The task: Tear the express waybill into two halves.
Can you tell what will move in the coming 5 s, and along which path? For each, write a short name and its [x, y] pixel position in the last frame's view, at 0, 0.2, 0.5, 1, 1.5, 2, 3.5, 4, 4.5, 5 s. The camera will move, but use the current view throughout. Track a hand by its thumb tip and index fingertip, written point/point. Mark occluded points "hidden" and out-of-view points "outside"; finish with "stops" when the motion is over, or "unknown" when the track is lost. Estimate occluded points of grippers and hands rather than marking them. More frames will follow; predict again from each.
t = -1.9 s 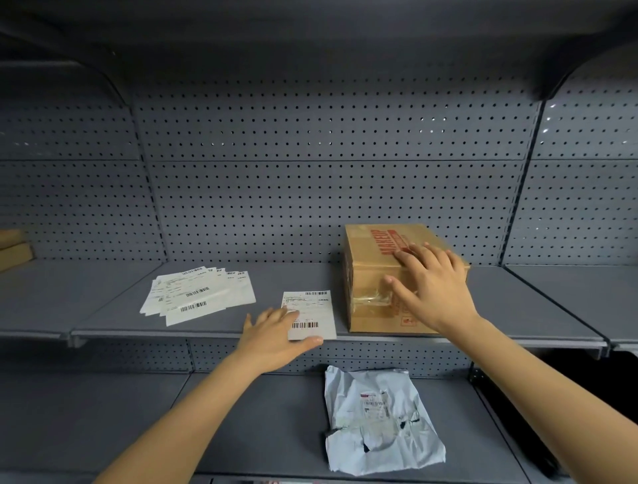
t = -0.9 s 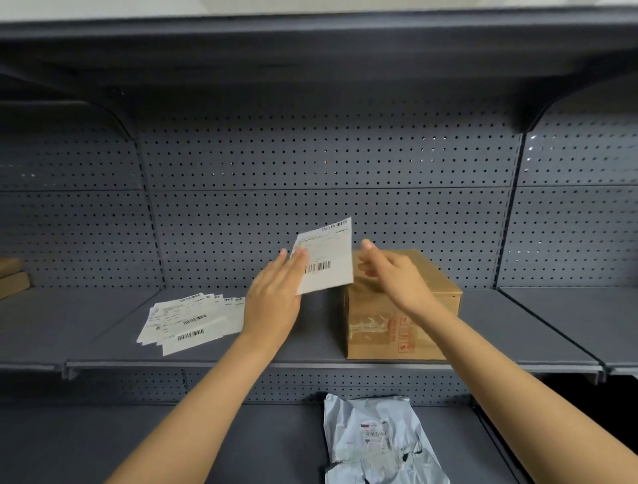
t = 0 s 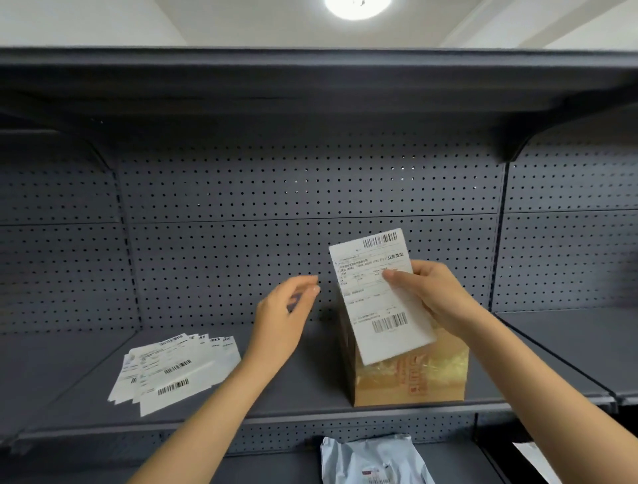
white printed express waybill: [381, 295] [384, 304] [391, 315] [399, 319] [396, 316] [367, 289] [359, 287] [364, 270] [380, 244] [389, 252]
white backing paper: hidden hidden hidden hidden hidden hidden [327, 275] [327, 270] [310, 262] [297, 276]
left hand: [313, 288]/[317, 272] [312, 270]/[325, 267] [321, 281]/[333, 283] [333, 294]/[345, 299] [333, 297]/[344, 301] [329, 273]/[339, 273] [327, 284]/[339, 285] [299, 281]/[308, 281] [264, 279]/[272, 279] [229, 277]/[237, 276]
right hand: [383, 274]/[377, 279] [382, 280]/[376, 285] [387, 289]/[379, 294] [391, 295]/[383, 298] [385, 294]/[380, 297] [356, 270]/[353, 261] [356, 261]/[357, 268] [390, 244]/[388, 250] [430, 233]/[425, 234] [447, 237]/[440, 235]

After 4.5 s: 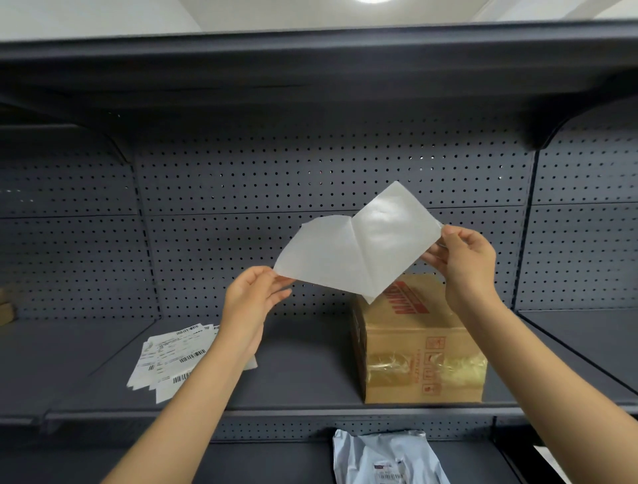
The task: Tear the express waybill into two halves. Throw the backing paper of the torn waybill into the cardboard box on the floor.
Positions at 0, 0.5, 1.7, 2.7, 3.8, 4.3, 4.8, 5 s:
white printed express waybill: [395, 237] [404, 246] [319, 261] outside outside outside outside outside
white backing paper: [321, 255] [307, 270] [172, 313] hidden hidden hidden hidden hidden
left hand: [274, 272]/[281, 273] [239, 270]/[246, 269] [124, 297]/[136, 296] unknown
right hand: [448, 226]/[443, 228] [467, 230]/[460, 229] [358, 226]/[356, 229] outside outside outside outside outside

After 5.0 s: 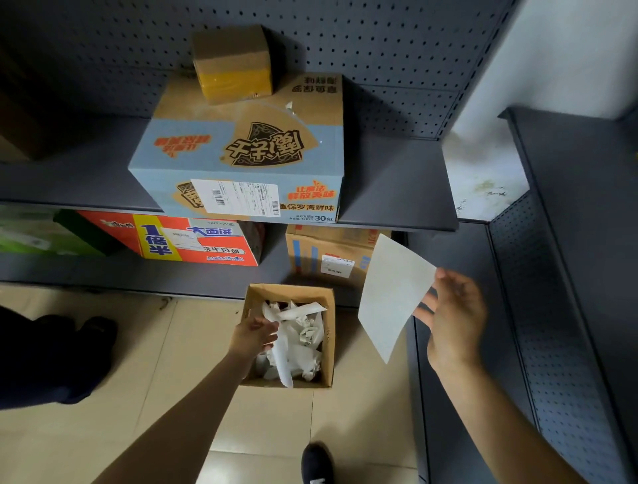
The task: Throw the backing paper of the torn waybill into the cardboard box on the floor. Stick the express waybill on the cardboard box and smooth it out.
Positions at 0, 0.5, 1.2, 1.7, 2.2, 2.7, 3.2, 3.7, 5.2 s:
white printed express waybill: [394, 295] [417, 297] hidden hidden hidden hidden hidden hidden hidden
white backing paper: [279, 347] [276, 365] [276, 365] hidden hidden hidden hidden hidden hidden
left hand: [278, 324]/[274, 328] [260, 292]/[259, 293] unknown
right hand: [439, 270]/[437, 272] [474, 261]/[474, 266] unknown

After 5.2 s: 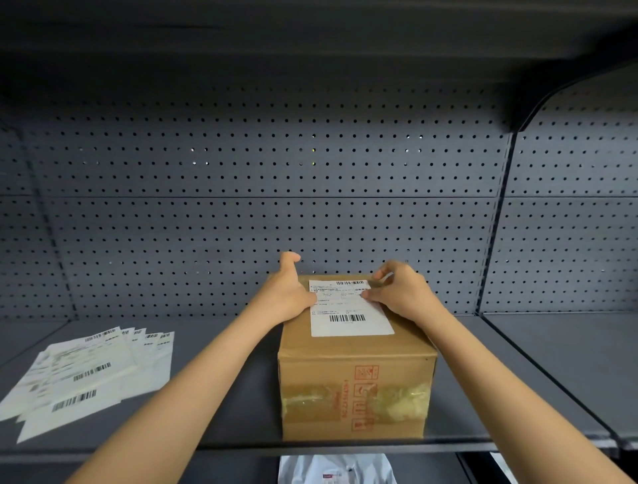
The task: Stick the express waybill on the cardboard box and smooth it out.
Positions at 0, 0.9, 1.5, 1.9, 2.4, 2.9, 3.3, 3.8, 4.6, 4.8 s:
left hand: [313, 296]/[302, 257] [289, 288]/[319, 298] [307, 288]/[334, 290] [299, 288]/[321, 289] [299, 281]/[324, 282] [311, 297]/[337, 293] [320, 311]/[351, 303] [326, 322]/[355, 314] [320, 344]/[350, 326] [288, 346]/[322, 326]
right hand: [360, 290]/[372, 281] [374, 290]/[356, 301] [371, 290]/[351, 290] [372, 288]/[355, 289] [371, 279]/[359, 290] [368, 301]/[350, 299] [360, 311]/[338, 312] [366, 320]/[344, 318] [380, 341]/[354, 334] [408, 333]/[382, 334]

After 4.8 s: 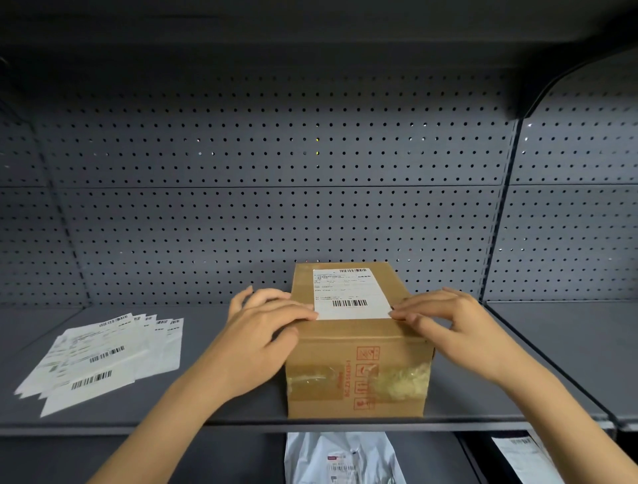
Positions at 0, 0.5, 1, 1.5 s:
white printed express waybill: [349, 292] [349, 292] [355, 264] [354, 300]
brown cardboard box with red print: [357, 338] [357, 338] [356, 283] [354, 295]
left hand: [292, 325]/[325, 309] [305, 297]/[322, 283] [303, 298]/[304, 269] [308, 337]/[304, 305]
right hand: [408, 315]/[383, 317] [407, 306]/[394, 295] [409, 299]/[403, 277] [396, 333]/[403, 308]

